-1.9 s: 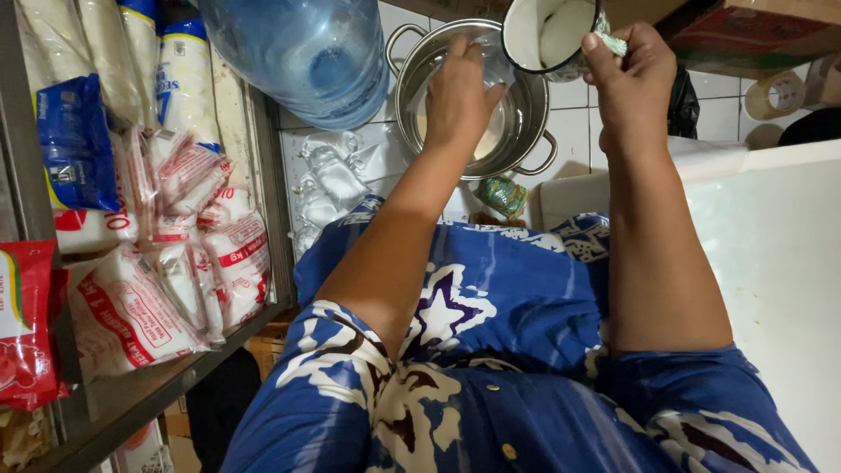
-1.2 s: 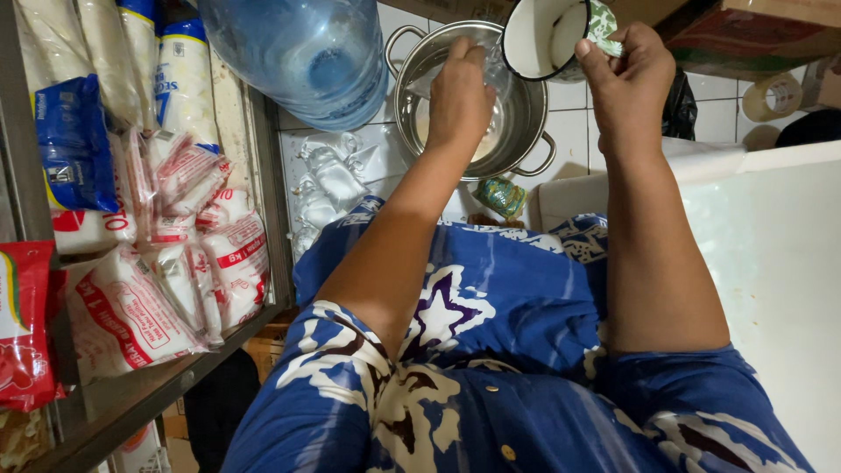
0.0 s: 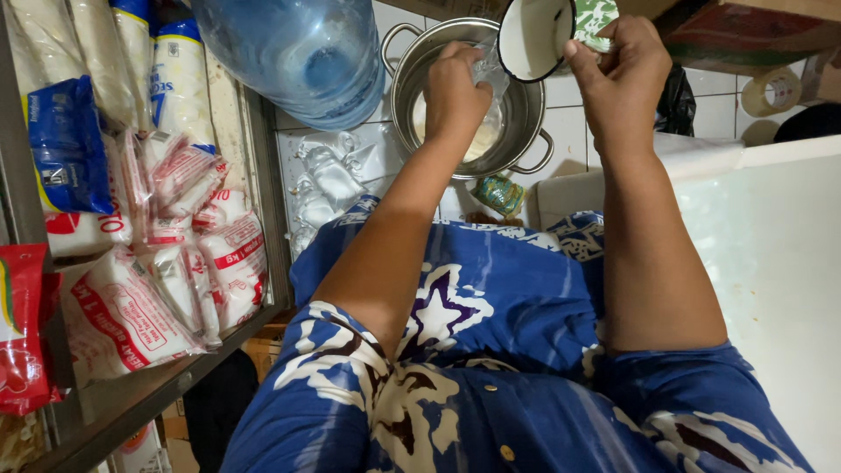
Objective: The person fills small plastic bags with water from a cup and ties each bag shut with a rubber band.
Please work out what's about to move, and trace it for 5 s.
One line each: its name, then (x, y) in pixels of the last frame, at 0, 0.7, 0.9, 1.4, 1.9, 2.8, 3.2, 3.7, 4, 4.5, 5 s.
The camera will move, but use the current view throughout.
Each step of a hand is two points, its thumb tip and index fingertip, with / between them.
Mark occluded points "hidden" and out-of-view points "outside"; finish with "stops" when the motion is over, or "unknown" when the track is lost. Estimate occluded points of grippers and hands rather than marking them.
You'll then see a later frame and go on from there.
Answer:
green and white enamel mug: (555, 32) (556, 32) (557, 32) (550, 31) (548, 29) (538, 28) (528, 31) (557, 28) (520, 37) stops
small clear plastic bag: (491, 70) (492, 72) (492, 73) (491, 76) (492, 74) (492, 75) (490, 76) (505, 65) (513, 79) (507, 95) (501, 88)
left hand: (478, 83)/(484, 55) (481, 86)/(488, 57) (482, 86)/(486, 57) (484, 86)/(486, 55) (485, 86)/(487, 53) (488, 85)/(489, 58) (490, 87)/(488, 62) (498, 84)/(502, 48) (496, 84)/(506, 50) (476, 101)/(482, 84) (460, 85)/(487, 71)
right hand: (571, 44)/(604, 64) (563, 45)/(593, 57) (560, 47)/(585, 51) (549, 51)/(580, 52) (543, 53)/(580, 58) (528, 56)/(564, 60) (520, 67)/(554, 66) (538, 49)/(575, 54) (548, 66)/(552, 57) (539, 73)/(550, 61) (536, 74)/(549, 62)

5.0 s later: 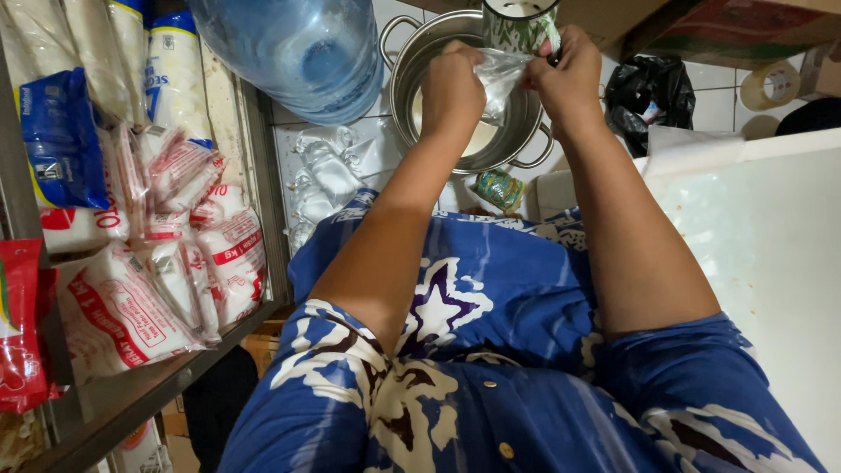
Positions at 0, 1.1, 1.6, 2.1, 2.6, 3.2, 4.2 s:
green and white enamel mug: (519, 24) (501, 94) (494, 101) (487, 108) (500, 36) (571, 2) (549, 18)
small clear plastic bag: (499, 81) (477, 54) (484, 58) (474, 57) (473, 58) (484, 54) (487, 63)
left hand: (459, 79)/(485, 64) (451, 73)/(461, 34) (457, 76)/(463, 38) (449, 71)/(454, 34) (445, 70)/(456, 39) (460, 75)/(467, 38) (464, 81)/(478, 49)
right hand: (535, 67)/(548, 54) (501, 111)/(498, 109) (469, 127)/(476, 113) (483, 98)/(484, 106) (540, 40)/(538, 53) (625, 4)/(629, 31) (589, 25)/(608, 46)

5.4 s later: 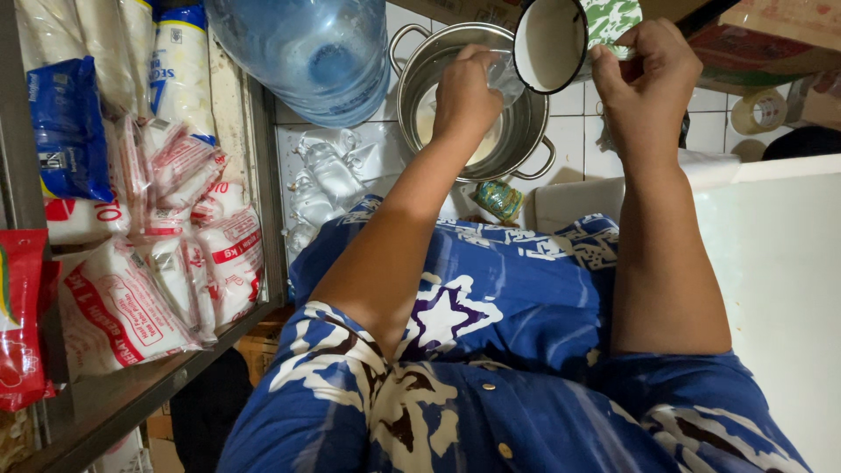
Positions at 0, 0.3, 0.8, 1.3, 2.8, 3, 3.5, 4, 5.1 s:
green and white enamel mug: (573, 37) (574, 38) (571, 36) (569, 34) (520, 88) (507, 106) (500, 125) hidden (561, 41)
left hand: (484, 90)/(500, 60) (484, 91)/(501, 61) (487, 93)/(503, 62) (488, 94)/(503, 60) (478, 86)/(488, 55) (474, 84)/(483, 50) stops
right hand: (602, 51)/(621, 68) (600, 48)/(618, 62) (592, 53)/(614, 66) (584, 57)/(599, 66) (537, 86)/(535, 94) (498, 117)/(500, 120) (480, 139)/(484, 137) (479, 152)/(485, 153) (604, 60)/(601, 74)

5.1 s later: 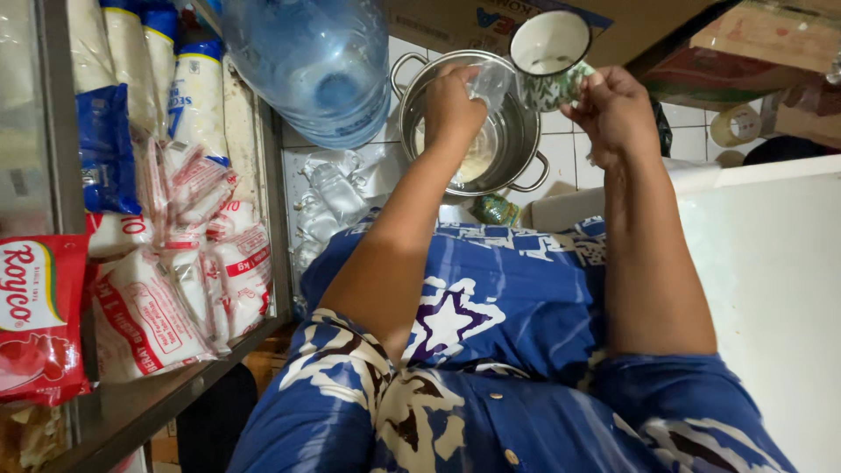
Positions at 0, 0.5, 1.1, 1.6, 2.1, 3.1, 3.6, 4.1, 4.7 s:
green and white enamel mug: (552, 59) (564, 51) (557, 55) (558, 58) (559, 58) (504, 116) hidden hidden (479, 169)
left hand: (475, 98)/(478, 71) (471, 104)/(479, 75) (478, 104)/(487, 77) (475, 105)/(488, 78) (476, 106)/(488, 79) (465, 93)/(470, 71) (457, 99)/(466, 74) (460, 97)/(470, 72) (472, 100)/(486, 75)
right hand: (591, 75)/(589, 87) (605, 66)/(603, 74) (587, 75)/(589, 84) (577, 76)/(586, 90) (579, 79)/(585, 87) (521, 107)/(517, 112) (469, 155)/(475, 155) (462, 169)/(470, 171) (541, 82)/(520, 62)

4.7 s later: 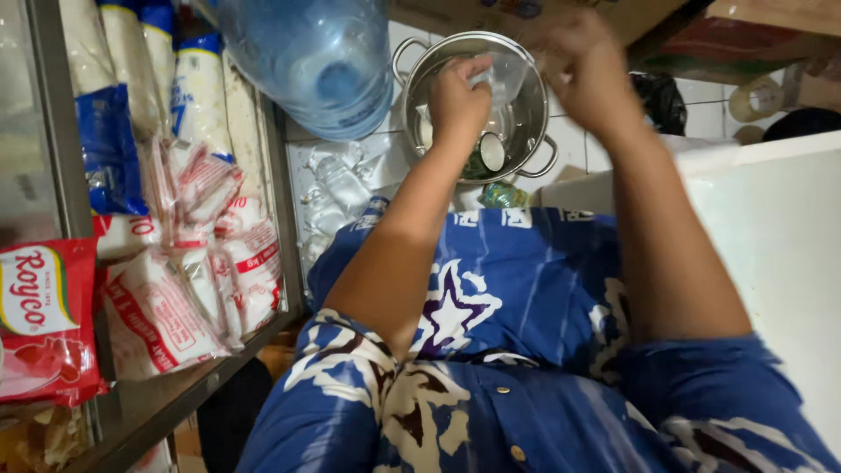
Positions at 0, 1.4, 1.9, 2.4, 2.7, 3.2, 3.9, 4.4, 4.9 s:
small clear plastic bag: (502, 79) (513, 116) (513, 123) (506, 119) (507, 127) (505, 110) (515, 172) (566, 306) (566, 404)
left hand: (477, 87)/(491, 59) (509, 91)/(520, 82) (522, 85)/(501, 48) (529, 122)/(536, 77) (516, 114)/(534, 81) (505, 55)/(525, 46) (511, 116)/(531, 67) (615, 311)/(684, 287) outside
right hand: (549, 64)/(526, 44) (510, 97)/(510, 73) (512, 82)/(526, 90) (516, 103)/(517, 102) (514, 95)/(514, 101) (511, 141)/(523, 93) (492, 196)/(579, 169) (533, 339)/(570, 236) (517, 354)/(505, 304)

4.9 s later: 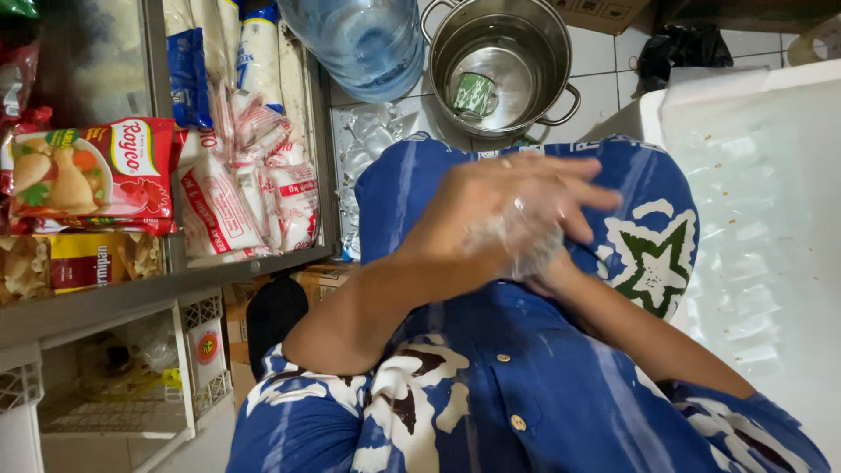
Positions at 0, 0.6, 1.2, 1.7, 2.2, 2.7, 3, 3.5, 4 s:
small clear plastic bag: (526, 239) (531, 231) (514, 208) (502, 209) (513, 207) (490, 196) (482, 203) (464, 180) (504, 151)
left hand: (530, 245)/(583, 242) (550, 192)/(586, 208) (499, 149)/(548, 168) (500, 164)/(523, 200) (498, 179)/(544, 206) (460, 140)/(477, 194) (450, 139)/(459, 195) (409, 135)/(425, 188) (463, 108)/(462, 168)
right hand: (505, 239)/(500, 202) (548, 218)/(498, 221) (507, 239)/(515, 167) (509, 210)/(523, 142) (566, 209)/(518, 185) (487, 217)/(541, 164) (494, 250)/(510, 176) (587, 148)/(589, 117) (551, 212)/(549, 220)

